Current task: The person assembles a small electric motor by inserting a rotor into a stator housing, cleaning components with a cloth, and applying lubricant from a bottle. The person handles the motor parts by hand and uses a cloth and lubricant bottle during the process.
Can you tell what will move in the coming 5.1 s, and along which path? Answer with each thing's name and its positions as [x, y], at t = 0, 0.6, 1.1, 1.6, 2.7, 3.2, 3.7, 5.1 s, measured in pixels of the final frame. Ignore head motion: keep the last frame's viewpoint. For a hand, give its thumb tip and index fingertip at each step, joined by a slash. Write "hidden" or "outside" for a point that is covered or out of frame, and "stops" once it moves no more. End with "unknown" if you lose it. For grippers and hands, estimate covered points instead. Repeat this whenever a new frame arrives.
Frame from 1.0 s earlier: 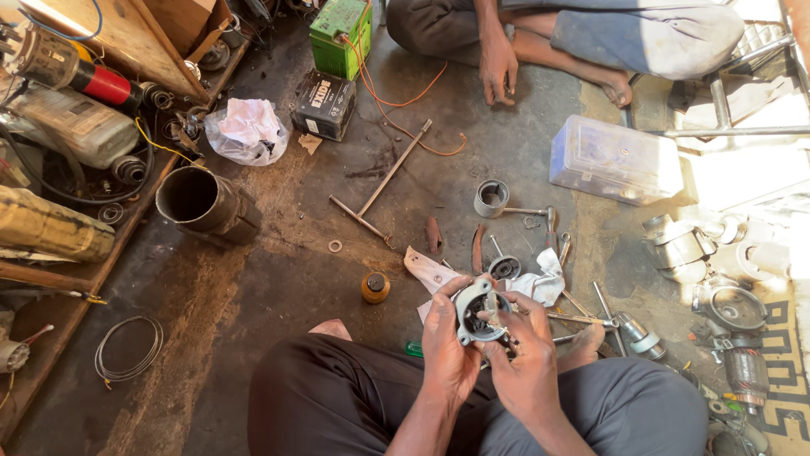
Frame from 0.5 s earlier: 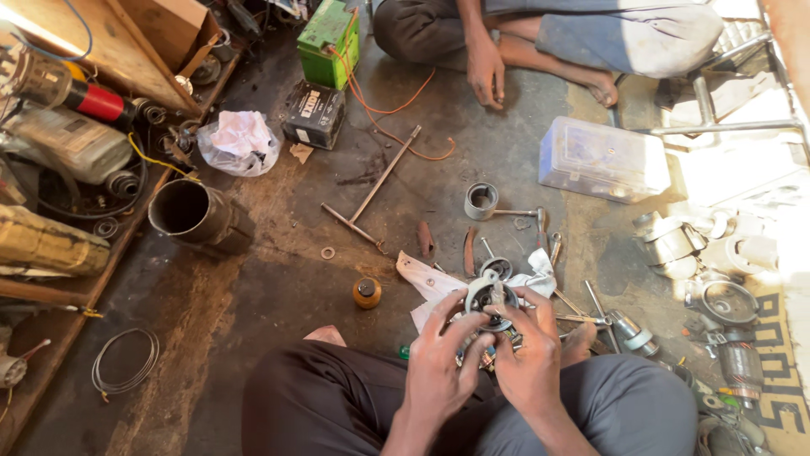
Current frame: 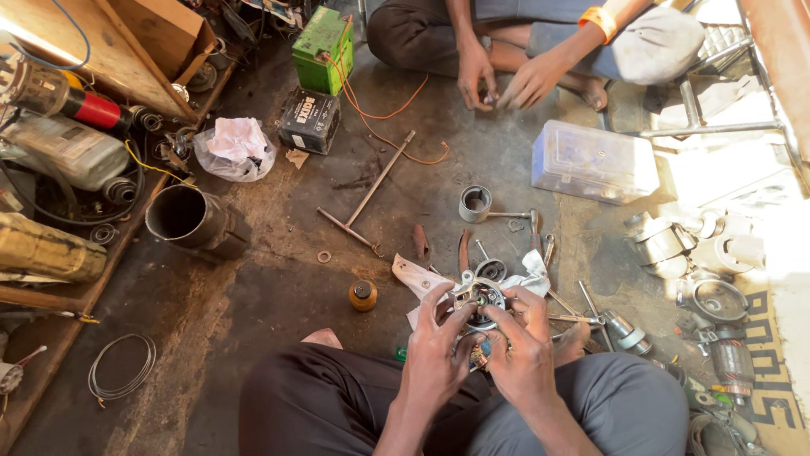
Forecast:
round silver metal motor housing: [481, 304] [475, 306] [471, 306] [476, 305] [485, 314] [491, 316] stops
left hand: [477, 337]/[474, 302] [476, 343]/[471, 301] [470, 340]/[467, 302] [468, 340]/[470, 309] [479, 347]/[481, 316] [480, 346]/[483, 321] [481, 351]/[488, 323] [485, 350]/[486, 316]
right hand: [495, 333]/[488, 307] [499, 333]/[486, 313] [493, 334]/[489, 306] [504, 326]/[512, 309] [519, 323]/[513, 306] [518, 339]/[503, 328] [530, 340]/[512, 337] [507, 332]/[516, 319]

